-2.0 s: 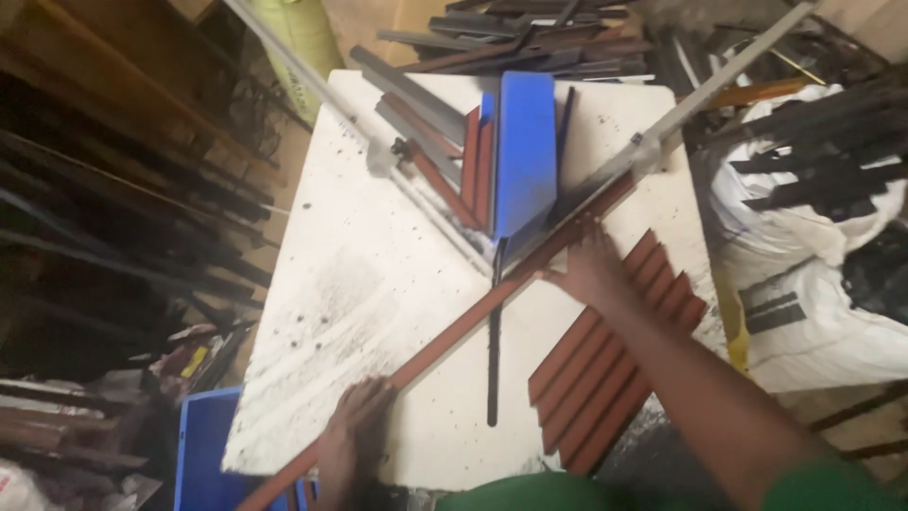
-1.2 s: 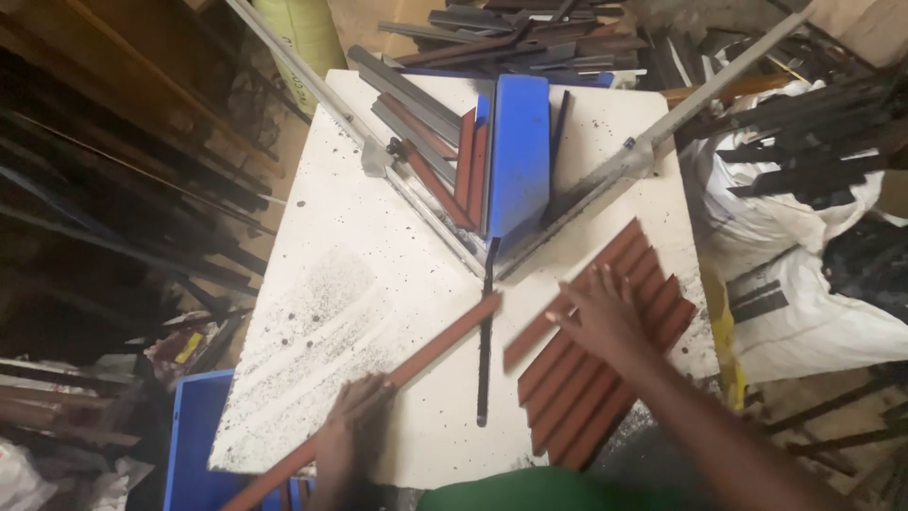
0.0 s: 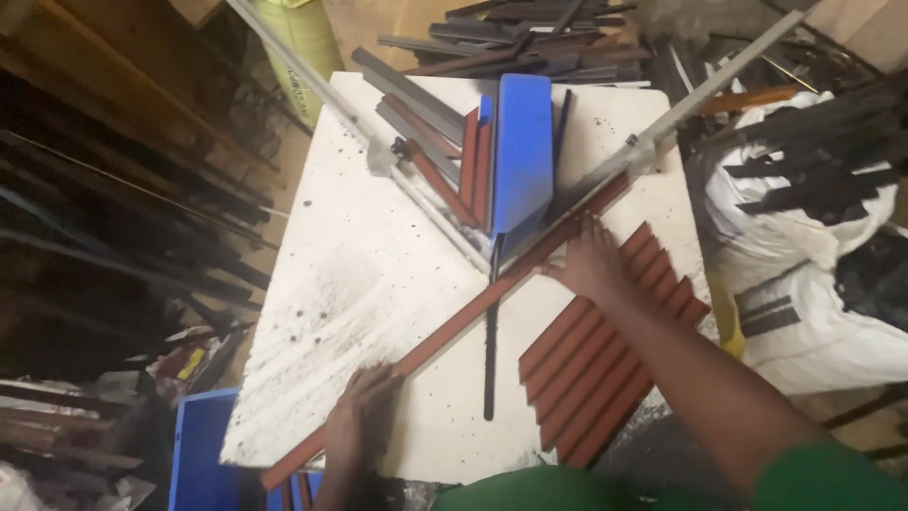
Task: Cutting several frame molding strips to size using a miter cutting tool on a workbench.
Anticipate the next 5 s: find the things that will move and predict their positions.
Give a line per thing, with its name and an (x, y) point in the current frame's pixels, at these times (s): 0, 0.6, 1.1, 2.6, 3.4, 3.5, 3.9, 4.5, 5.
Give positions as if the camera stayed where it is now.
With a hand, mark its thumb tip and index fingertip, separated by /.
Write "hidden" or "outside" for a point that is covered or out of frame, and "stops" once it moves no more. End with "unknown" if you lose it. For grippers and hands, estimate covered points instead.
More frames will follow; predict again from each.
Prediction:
red-brown molding strip (initially long): (447, 334) (382, 386) (498, 344) (550, 276) (531, 281) (480, 287) (459, 279) (454, 254) (441, 226)
red-brown molding strip: hidden (564, 256) (568, 322) stops
left hand: (383, 398)/(395, 373) (388, 393)/(397, 373) (475, 339)/(477, 323) (348, 382)/(350, 371) (445, 391)/(450, 378) (446, 362)/(433, 333) (467, 291)/(446, 266) (469, 285)/(436, 234) (462, 258)/(431, 212)
right hand: (537, 270)/(578, 220) (539, 289)/(575, 239) (510, 359)/(527, 314) (540, 293)/(564, 273) (605, 285)/(603, 268) (557, 304)/(555, 286) (555, 341)/(550, 328) (663, 351)/(657, 336) (666, 330)/(660, 315)

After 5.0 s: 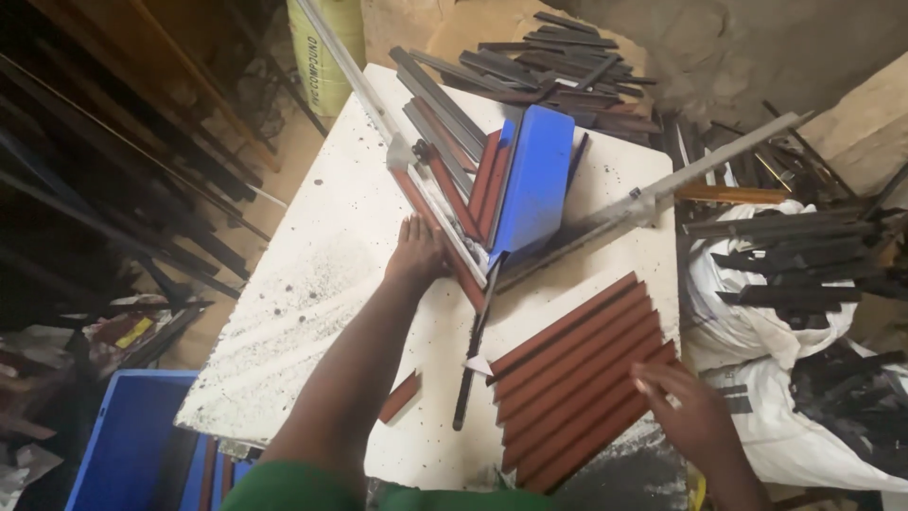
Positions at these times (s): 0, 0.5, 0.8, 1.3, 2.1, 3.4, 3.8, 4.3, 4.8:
red-brown molding strip (initially long): (438, 238) (407, 282) (340, 366) (261, 386) stops
red-brown molding strip: (562, 325) (550, 360) (569, 351) (433, 317) (439, 261) (302, 389) (288, 378) stops
red-brown molding strip: (570, 342) (570, 342) (570, 342) (570, 342) (570, 342) (555, 391) (463, 344) (444, 317) (438, 290)
left hand: (453, 274)/(432, 224) (445, 304)/(425, 264) (383, 378)/(363, 341) (449, 324)/(429, 296) (456, 296)/(434, 233) (334, 394)/(330, 355) (403, 382)/(393, 353) (441, 321)/(428, 289) (432, 303)/(425, 267)
right hand: (639, 382)/(634, 367) (614, 325)/(603, 314) (621, 333)/(614, 313) (502, 388)/(503, 365) (635, 423)/(635, 402) (622, 345)/(610, 339) (547, 371)/(546, 344) (592, 453)/(591, 437) (654, 474)/(654, 457)

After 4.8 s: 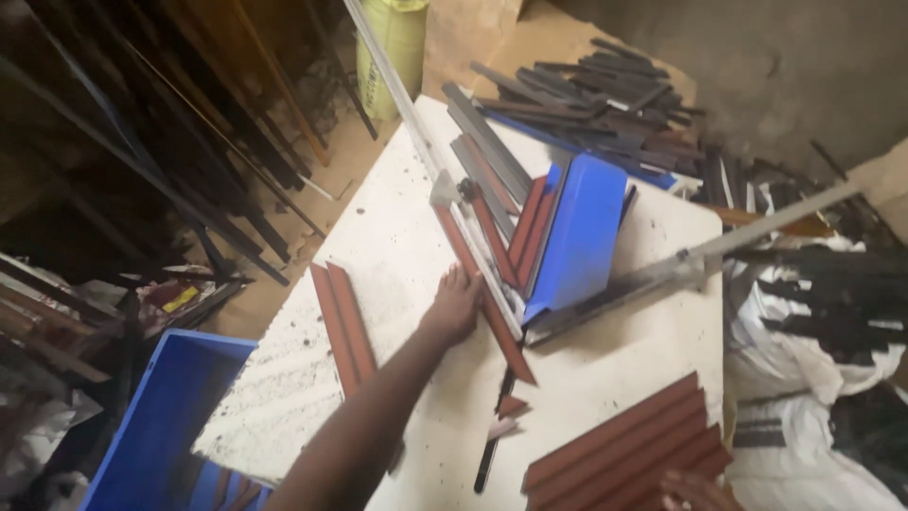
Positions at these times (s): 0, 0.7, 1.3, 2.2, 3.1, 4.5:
red-brown molding strip: (485, 294) (480, 267) (444, 336) (326, 397) stops
red-brown molding strip: (610, 424) (610, 424) (596, 451) (468, 304) (474, 269) (343, 367)
red-brown molding strip: (616, 443) (616, 443) (616, 443) (616, 443) (616, 443) (470, 303)
left hand: (477, 306)/(474, 270) (489, 306)/(475, 243) (466, 376)/(445, 326) (474, 301)/(465, 274) (481, 311)/(473, 249) (470, 302)/(470, 273)
right hand: (687, 509)/(688, 491) (687, 501)/(687, 483) (666, 406)/(664, 395) (659, 475)/(646, 455) (654, 416)/(644, 389) outside/(684, 506)

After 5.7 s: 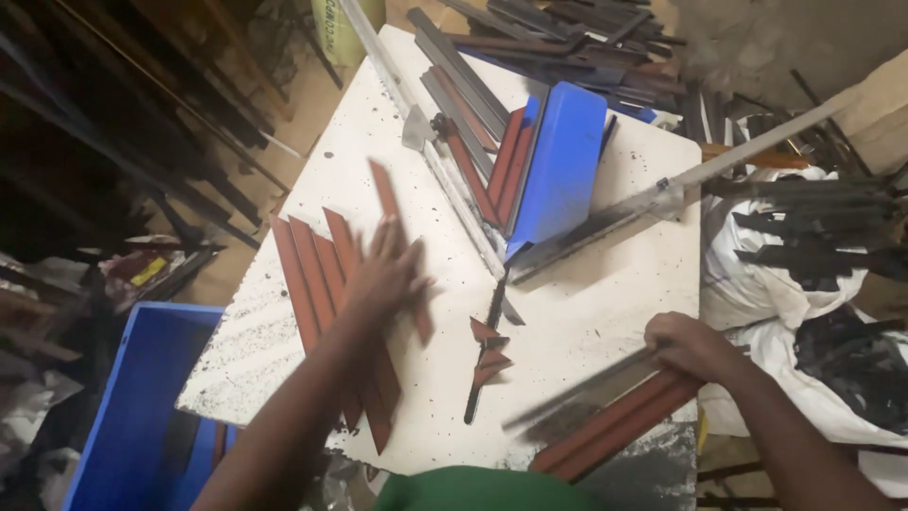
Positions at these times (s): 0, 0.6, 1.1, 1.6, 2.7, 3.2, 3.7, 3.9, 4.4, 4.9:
red-brown molding strip: (402, 253) (342, 290) stops
red-brown molding strip: (585, 389) (462, 279) (469, 228) (463, 199) (394, 276) stops
red-brown molding strip: (607, 420) (607, 420) (607, 420) (607, 420) (471, 282) (462, 233) (467, 211) (456, 201) (405, 227) (378, 276)
red-brown molding strip: (624, 434) (624, 434) (624, 434) (624, 434) (624, 434) (624, 434) (624, 434) (624, 434) (620, 387) (452, 286)
left hand: (433, 277)/(418, 239) (466, 284)/(446, 250) (464, 257)/(449, 201) (469, 244)/(449, 181) (474, 304)/(448, 264) (453, 245)/(449, 213) (473, 251)/(453, 182) (472, 247)/(454, 181) (439, 242)/(420, 213) (464, 311)/(446, 280)
right hand: (657, 355)/(656, 345) (577, 327)/(573, 312) (704, 386)/(701, 375) (687, 381)/(685, 364) (532, 314)/(530, 297) (656, 407)/(653, 395) (704, 402)/(702, 383) (682, 403)/(676, 373) (681, 386)/(673, 365) (525, 350)/(530, 321)

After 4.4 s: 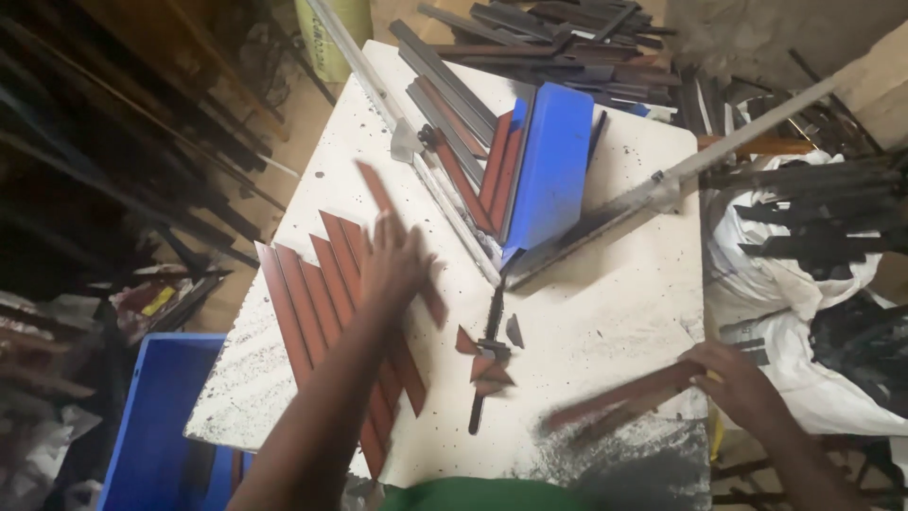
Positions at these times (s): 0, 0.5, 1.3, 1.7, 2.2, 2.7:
red-brown molding strip: (402, 244) (379, 294) stops
red-brown molding strip: (624, 395) (448, 302) (453, 239) (443, 223) (430, 231) (369, 328)
left hand: (436, 257)/(415, 228) (467, 323)/(447, 292) (472, 283)/(446, 220) (469, 268)/(449, 208) (469, 271)/(435, 213) (419, 336)/(398, 306)
right hand: (694, 382)/(685, 361) (529, 359)/(532, 329) (675, 400)/(671, 385) (711, 415)/(711, 401) (622, 392)/(619, 379) (616, 367)/(611, 357)

